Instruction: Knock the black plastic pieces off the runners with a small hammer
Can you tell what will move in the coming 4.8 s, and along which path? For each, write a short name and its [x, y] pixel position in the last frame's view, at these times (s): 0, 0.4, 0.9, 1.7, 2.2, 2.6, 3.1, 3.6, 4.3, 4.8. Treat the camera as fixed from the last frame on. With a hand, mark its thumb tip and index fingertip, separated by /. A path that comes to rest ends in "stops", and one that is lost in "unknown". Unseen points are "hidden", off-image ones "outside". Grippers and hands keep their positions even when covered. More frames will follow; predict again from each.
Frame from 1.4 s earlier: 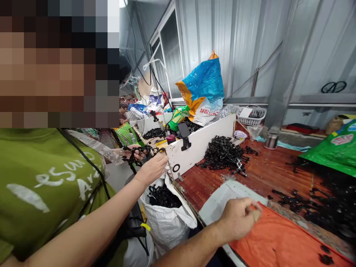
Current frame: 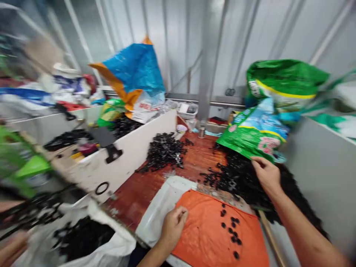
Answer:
small wooden-handled hammer: [271, 237] [271, 237] [271, 237] [271, 237] [271, 237] [271, 237] [271, 237] [271, 237] [271, 237] [286, 250]
black plastic runner: hidden hidden hidden [220, 163] [202, 200] [204, 215] [202, 222] [213, 211] [203, 212] [213, 215]
left hand: [187, 211]/[188, 218] [190, 215]/[188, 219] [189, 214]/[189, 220] [188, 215]/[189, 222] [195, 196]/[196, 187] [203, 212]/[204, 194] [205, 210]/[203, 213] [217, 200]/[213, 204] [206, 203]/[205, 205] [214, 205]/[213, 208]
right hand: [253, 157]/[252, 157] [265, 158]/[260, 159] [253, 166]/[249, 167] [220, 163]/[219, 162] [201, 193]/[202, 194] [206, 216]/[206, 219] [232, 236]/[225, 225] [271, 250]/[268, 245] [223, 213]/[224, 219] outside

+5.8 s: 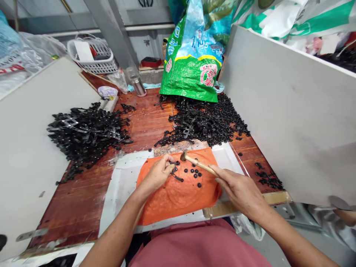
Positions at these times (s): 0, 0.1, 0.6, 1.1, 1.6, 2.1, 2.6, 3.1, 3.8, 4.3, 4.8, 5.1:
small wooden-handled hammer: [207, 168] [206, 165] [199, 170] [183, 165] [200, 164] [222, 172] [218, 176] [210, 179] [212, 176] [222, 170] [222, 174] [220, 173]
black plastic runner: [175, 171] [175, 171] [174, 172] [175, 173] [177, 182] [179, 180] [179, 181] [179, 181] [180, 181] [174, 172] [176, 163] [176, 163]
left hand: [174, 165]/[174, 165] [174, 165]/[174, 164] [173, 166]/[174, 165] [173, 170]/[175, 163] [178, 176]/[175, 186] [179, 173]/[175, 184] [179, 174]/[176, 185] [181, 173]/[176, 184] [182, 174]/[177, 184] [172, 169]/[177, 159] [176, 161]/[173, 169] [176, 159]/[174, 167]
right hand: [220, 179]/[209, 166] [219, 177]/[209, 163] [214, 181]/[204, 168] [185, 181]/[187, 180] [201, 178]/[199, 178] [227, 185]/[227, 192] [224, 187]/[215, 179] [224, 190]/[213, 174] [220, 190]/[210, 174] [227, 181]/[221, 166] [226, 183]/[220, 170] [224, 183]/[218, 170]

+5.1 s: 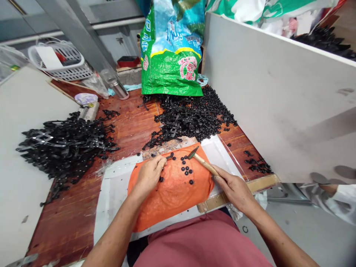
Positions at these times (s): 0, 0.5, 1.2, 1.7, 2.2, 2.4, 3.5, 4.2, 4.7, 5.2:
small wooden-handled hammer: [209, 167] [209, 167] [195, 163] [191, 166] [209, 159] [206, 159] [207, 160] [207, 161] [202, 158] [194, 152]
black plastic runner: [165, 163] [167, 163] [166, 163] [165, 164] [53, 115] hidden hidden hidden hidden hidden
black plastic runner: hidden hidden hidden hidden hidden hidden [154, 155] [165, 159] stops
left hand: [165, 159]/[163, 168] [166, 160]/[165, 168] [166, 160]/[167, 167] [167, 160]/[168, 163] [62, 119]/[56, 113] [114, 128]/[115, 132] [157, 147]/[154, 156] [166, 154]/[162, 163] [166, 154]/[165, 163] [166, 154]/[166, 163]
right hand: [215, 176]/[209, 164] [215, 176]/[209, 164] [207, 170]/[197, 157] [204, 173]/[194, 161] [212, 168]/[207, 158] [210, 168]/[205, 159] [211, 168]/[205, 159] [211, 168]/[206, 158] [210, 168]/[202, 155] [203, 163]/[193, 149]

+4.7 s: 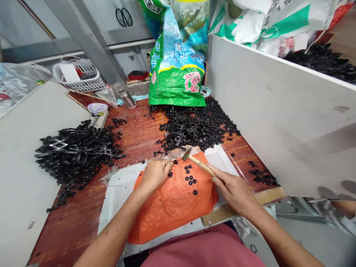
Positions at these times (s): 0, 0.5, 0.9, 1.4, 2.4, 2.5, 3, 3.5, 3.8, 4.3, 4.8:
small wooden-handled hammer: [206, 168] [198, 162] [195, 168] [192, 158] [219, 185] [219, 185] [219, 183] [215, 187] [211, 179] [195, 176] [195, 180]
black plastic runner: [170, 168] [170, 168] [170, 169] [176, 176] [177, 203] [177, 197] [180, 193] [180, 193] [183, 200] [181, 198] [178, 196]
left hand: [170, 163]/[169, 172] [171, 163]/[170, 172] [170, 164]/[170, 171] [173, 175]/[167, 167] [185, 194]/[179, 200] [186, 189]/[178, 195] [189, 185]/[182, 190] [189, 185]/[181, 190] [192, 192]/[183, 199] [176, 188]/[174, 178] [178, 188]/[176, 182]
right hand: [214, 178]/[206, 165] [207, 174]/[197, 159] [205, 175]/[195, 162] [187, 178]/[190, 177] [225, 201]/[218, 186] [225, 202]/[218, 187] [225, 200]/[218, 185] [227, 198]/[216, 183] [213, 196]/[205, 182] [194, 195]/[195, 194] [190, 200]/[193, 201]

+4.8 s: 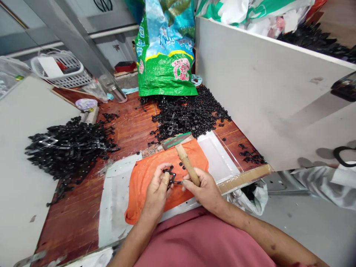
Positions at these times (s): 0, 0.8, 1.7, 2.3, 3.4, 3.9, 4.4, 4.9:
small wooden-handled hammer: [187, 163] [207, 166] [206, 169] [207, 168] [204, 167] [200, 167] [206, 162] [208, 164]
black plastic runner: [171, 178] [179, 171] [180, 172] [180, 171] [179, 172] [179, 171] [169, 165] [173, 167]
left hand: [171, 170]/[169, 166] [180, 162]/[176, 166] [180, 165]/[177, 167] [180, 163]/[175, 165] [179, 166]/[177, 166] [179, 164]/[178, 162] [173, 168]/[175, 166] [176, 169]/[178, 168]
right hand: [183, 181]/[185, 181] [211, 178]/[206, 172] [211, 178]/[204, 173] [213, 177]/[205, 167] [214, 176]/[204, 163] [209, 175]/[201, 162] [208, 175]/[202, 165] [211, 176]/[205, 166]

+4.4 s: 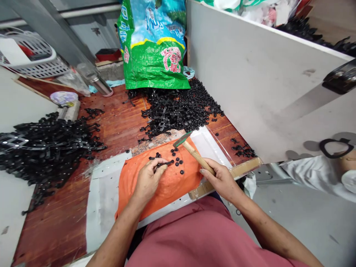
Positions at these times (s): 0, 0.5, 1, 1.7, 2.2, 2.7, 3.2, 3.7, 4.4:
small wooden-handled hammer: [199, 158] [201, 160] [201, 164] [201, 167] [196, 169] [204, 155] stops
black plastic runner: [161, 162] [165, 164] [165, 165] [165, 165] [166, 164] [40, 115] hidden hidden hidden
black plastic runner: hidden hidden hidden hidden hidden hidden [164, 119] [143, 118] [132, 115]
left hand: [165, 165]/[167, 163] [169, 167]/[171, 165] [169, 168]/[171, 166] [169, 168]/[171, 166] [170, 169]/[173, 167] [55, 122]/[18, 101] [166, 118]/[163, 116] [146, 116]/[147, 118] [131, 107]/[130, 109]
right hand: [201, 170]/[195, 161] [204, 172]/[198, 162] [209, 173]/[201, 161] [212, 178]/[202, 163] [208, 178]/[199, 165] [208, 164]/[203, 152] [207, 165]/[201, 154] stops

